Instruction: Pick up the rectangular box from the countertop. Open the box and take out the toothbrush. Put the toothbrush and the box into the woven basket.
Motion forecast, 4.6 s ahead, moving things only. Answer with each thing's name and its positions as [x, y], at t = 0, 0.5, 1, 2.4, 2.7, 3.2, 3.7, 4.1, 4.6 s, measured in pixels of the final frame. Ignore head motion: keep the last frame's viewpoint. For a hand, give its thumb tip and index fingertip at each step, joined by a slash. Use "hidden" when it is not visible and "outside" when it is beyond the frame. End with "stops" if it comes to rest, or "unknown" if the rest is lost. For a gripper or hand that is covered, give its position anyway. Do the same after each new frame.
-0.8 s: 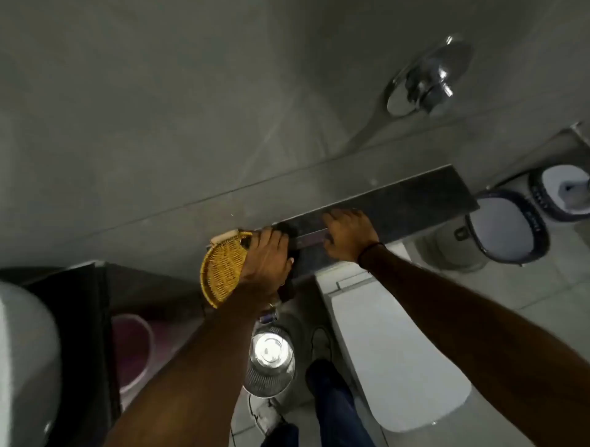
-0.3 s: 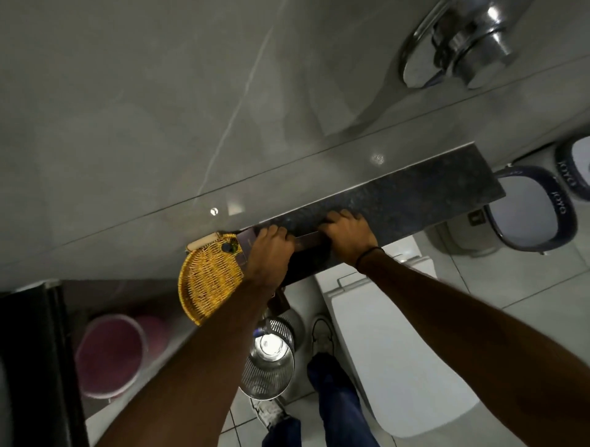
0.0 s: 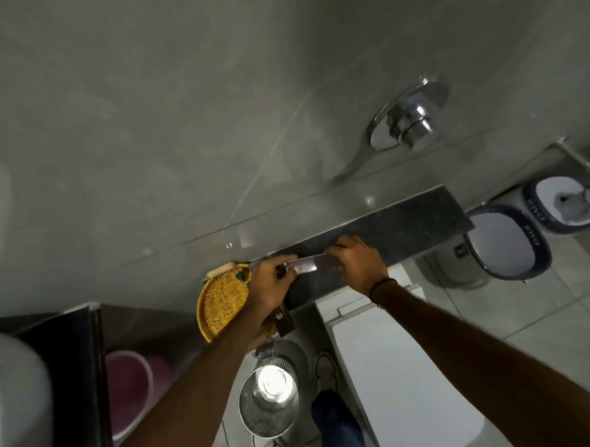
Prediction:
long brown rectangular box: [313, 264] [256, 281] [144, 316] [266, 442] [274, 404] [279, 384] stops
white toothbrush: hidden hidden hidden [137, 338] [143, 349] [179, 369] [227, 320] [232, 303] [227, 307]
small toothpaste tube with red cap: hidden hidden hidden [120, 372] [121, 381] [161, 376] [191, 328] [222, 311] [219, 315]
left hand: [296, 270]/[294, 257] [204, 317]/[210, 294] [94, 395]/[99, 352] [72, 365]/[93, 392] [71, 370]/[91, 398] [124, 343]/[136, 374] [198, 331]/[193, 336] [219, 313]/[220, 312] [212, 321]/[213, 316]
right hand: [336, 266]/[328, 251] [266, 275]/[280, 281] [141, 301]/[154, 302] outside/[254, 409] [231, 423]/[251, 400] [176, 379]/[193, 360] [233, 327]/[242, 324] [232, 316]/[239, 312] [234, 319]/[236, 321]

